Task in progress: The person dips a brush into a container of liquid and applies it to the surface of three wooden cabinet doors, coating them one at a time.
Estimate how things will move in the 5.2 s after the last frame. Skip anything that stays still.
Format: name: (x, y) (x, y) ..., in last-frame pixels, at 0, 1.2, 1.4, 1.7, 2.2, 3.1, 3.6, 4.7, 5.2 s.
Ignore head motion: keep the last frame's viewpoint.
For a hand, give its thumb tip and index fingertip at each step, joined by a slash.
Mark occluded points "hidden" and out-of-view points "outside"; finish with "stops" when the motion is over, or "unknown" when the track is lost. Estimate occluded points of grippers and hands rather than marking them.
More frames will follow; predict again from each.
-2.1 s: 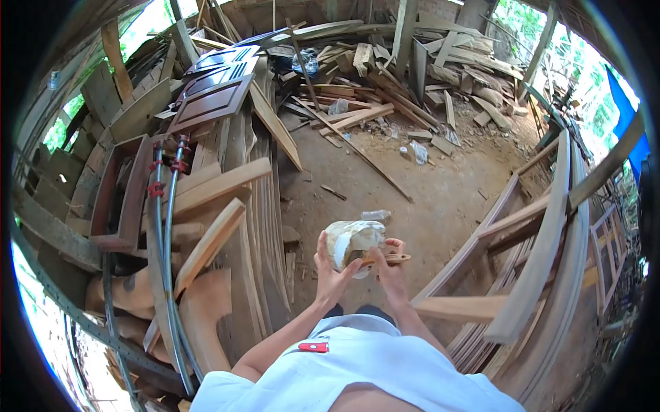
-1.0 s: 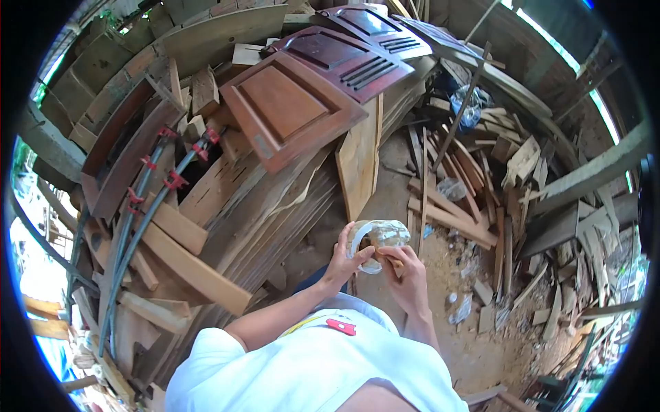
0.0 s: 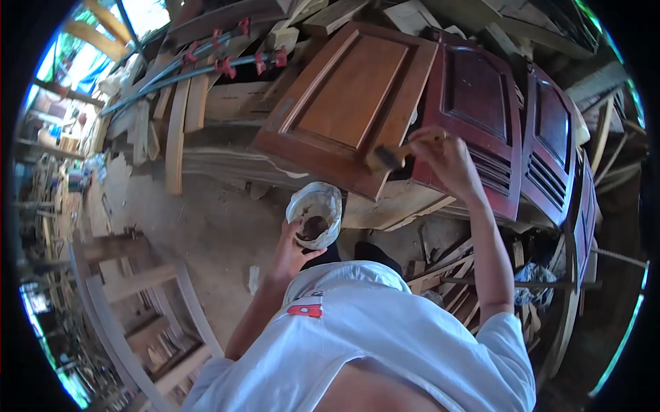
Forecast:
stained white plastic container: (315, 215) (330, 244) (329, 253) (330, 242) (347, 247) (350, 253) (324, 269) (296, 274) (258, 263)
wooden-handled paintbrush: (399, 153) (434, 44) (435, 32) (434, 53) (428, 93) (423, 119) (354, 181) (361, 174) (272, 118)
left hand: (295, 220)/(305, 213) (320, 266)/(323, 248) (318, 277)/(321, 258) (323, 262)/(321, 249) (340, 268)/(340, 252) (341, 271)/(340, 258) (315, 289)/(313, 271) (286, 290)/(280, 274) (246, 277)/(252, 265)
right hand: (416, 144)/(414, 139) (436, 36)/(437, 35) (435, 30)/(435, 28) (426, 55)/(427, 52) (437, 83)/(431, 83) (418, 119)/(415, 115) (352, 174)/(345, 169) (353, 157)/(356, 153) (264, 111)/(271, 107)

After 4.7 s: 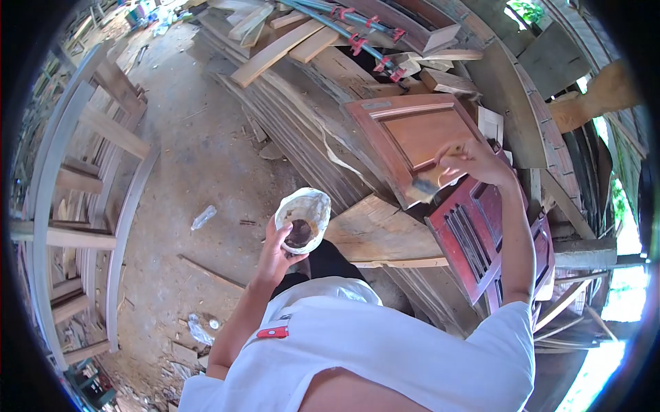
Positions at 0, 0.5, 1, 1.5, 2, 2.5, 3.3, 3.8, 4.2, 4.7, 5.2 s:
stained white plastic container: (302, 220) (271, 188) (299, 114) (311, 101) (328, 78) (372, 41) (377, 63) (389, 67) (377, 68) (380, 72) (389, 76)
wooden-handled paintbrush: (434, 176) (388, 100) (412, 91) (453, 91) (445, 88) (392, 79) (387, 52) (489, 122) (494, 131) (463, 92) (499, 147)
left hand: (288, 225)/(282, 213) (255, 189)/(259, 187) (283, 109)/(286, 114) (298, 91)/(301, 103) (316, 67)/(318, 82) (358, 33)/(357, 43) (374, 61)/(363, 55) (387, 62)/(373, 58) (374, 61)/(360, 58) (374, 65)/(365, 62) (385, 68)/(374, 65)
right hand: (442, 161)/(438, 162) (390, 92)/(393, 94) (419, 82)/(418, 85) (453, 85)/(455, 86) (443, 87)/(445, 86) (390, 74)/(389, 80) (384, 55)/(384, 50) (496, 119)/(496, 120) (495, 122)/(495, 125) (469, 87)/(470, 90) (507, 142)/(507, 147)

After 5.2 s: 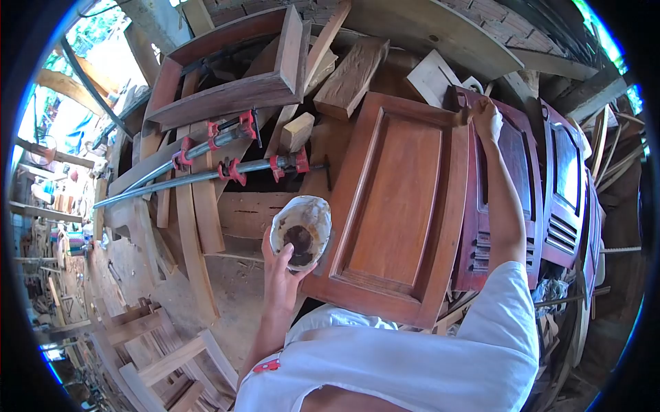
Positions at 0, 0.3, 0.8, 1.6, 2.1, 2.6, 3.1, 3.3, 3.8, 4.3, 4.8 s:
stained white plastic container: (301, 232) (297, 239) (297, 245) (262, 250) (269, 249) (273, 253) (292, 250) (296, 249) (291, 253) (299, 247) (323, 263)
wooden-handled paintbrush: (469, 114) (455, 130) (436, 256) (340, 264) (387, 138) (396, 114) (377, 256) (382, 274) (419, 147) (406, 189) (328, 291)
left hand: (290, 248)/(274, 228) (285, 255)/(271, 233) (281, 258)/(275, 234) (248, 266)/(241, 245) (256, 264)/(251, 246) (261, 268)/(253, 249) (278, 265)/(269, 240) (279, 263)/(271, 236) (277, 268)/(268, 245) (286, 263)/(273, 237) (320, 284)/(294, 234)
right hand: (474, 101)/(477, 103) (456, 124)/(458, 122) (437, 250)/(442, 248) (336, 257)/(344, 250) (390, 118)/(393, 120) (398, 112)/(397, 107) (380, 263)/(376, 252) (384, 270)/(383, 264) (422, 139)/(420, 131) (406, 193)/(405, 183) (337, 307)/(330, 294)

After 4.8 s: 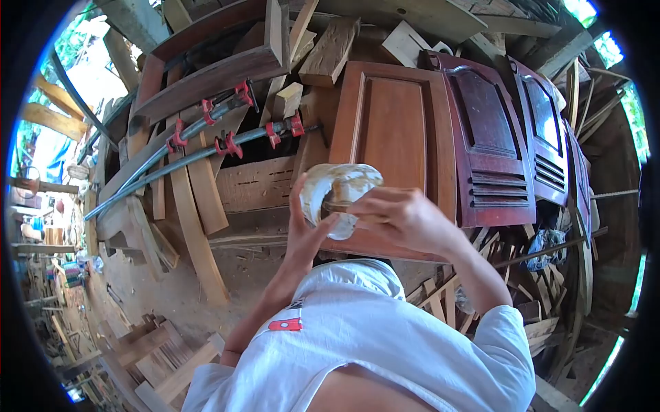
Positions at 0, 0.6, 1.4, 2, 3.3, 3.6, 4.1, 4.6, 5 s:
stained white plastic container: (338, 197) (297, 188) (303, 193) (338, 193) (379, 295) (432, 298) (475, 293) (474, 267) (466, 260)
wooden-handled paintbrush: (354, 208) (421, 195) (422, 83) (430, 209) (384, 324) (481, 306) (494, 223) (545, 229) (535, 226)
left hand: (339, 218)/(306, 175) (292, 203)/(267, 182) (300, 207)/(273, 194) (332, 210)/(306, 187) (369, 318)/(348, 284) (428, 314)/(407, 286) (475, 311)/(462, 294) (472, 280)/(459, 265) (465, 272)/(446, 256)
right hand: (365, 223)/(356, 211) (428, 185)/(425, 181) (420, 85)/(419, 80) (431, 200)/(428, 201) (382, 333)/(379, 323) (485, 309)/(486, 302) (501, 218)/(497, 215) (553, 229)/(551, 226) (533, 233)/(533, 229)

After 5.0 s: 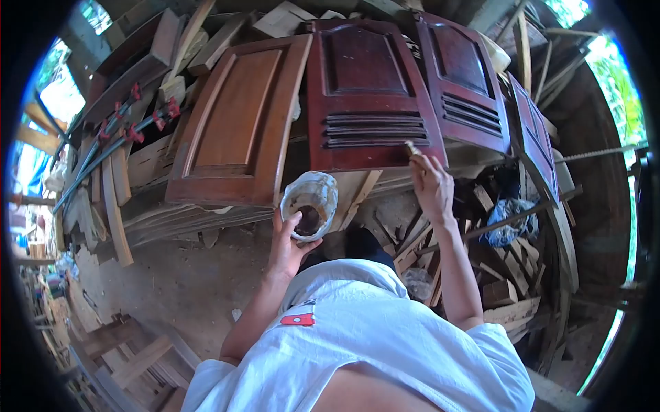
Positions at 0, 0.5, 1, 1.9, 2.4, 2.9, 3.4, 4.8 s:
stained white plastic container: (309, 205) (303, 201) (309, 185) (299, 200) (264, 213) (250, 172) (306, 136) (319, 162)
wooden-handled paintbrush: (417, 154) (333, 116) (329, 86) (314, 80) (285, 64) (279, 65) (350, 28) (330, 38)
orange-brown panelled cabinet door: (239, 112) (239, 112) (239, 112) (240, 119) (228, 109) (228, 113) (220, 105) (220, 105)
left hand: (297, 216)/(288, 203) (297, 213)/(282, 206) (307, 198)/(302, 193) (299, 218)/(291, 213) (255, 246)/(254, 217) (236, 201)/(242, 173) (300, 148)/(284, 149) (328, 172)/(298, 183)
right hand: (416, 165)/(414, 158) (338, 103)/(336, 106) (335, 73)/(331, 78) (291, 68)/(298, 72) (265, 45)/(273, 45) (266, 40)/(270, 45) outside/(351, 5) (330, 29)/(328, 30)

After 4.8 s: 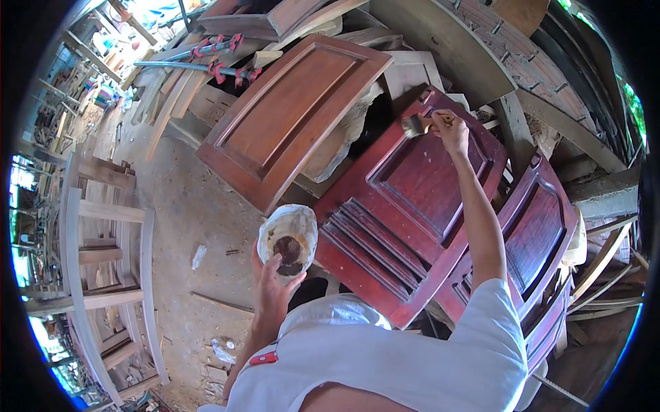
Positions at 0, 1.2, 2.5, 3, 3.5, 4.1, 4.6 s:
stained white plastic container: (288, 241) (328, 228) (347, 231) (362, 235) (342, 245) (268, 253) (237, 260)
wooden-handled paintbrush: (425, 124) (458, 88) (499, 191) (463, 267) (440, 301) (415, 306) (313, 237)
left hand: (277, 259)/(264, 240) (318, 242)/(304, 216) (333, 240)/(332, 226) (347, 249)/(340, 227) (322, 256)/(327, 238) (247, 266)/(256, 245) (220, 271)/(228, 252)
right hand: (431, 114)/(431, 114) (459, 82)/(460, 81) (501, 195)/(500, 186) (477, 262)/(473, 256) (440, 314)/(440, 308) (424, 299)/(426, 296) (331, 231)/(326, 228)

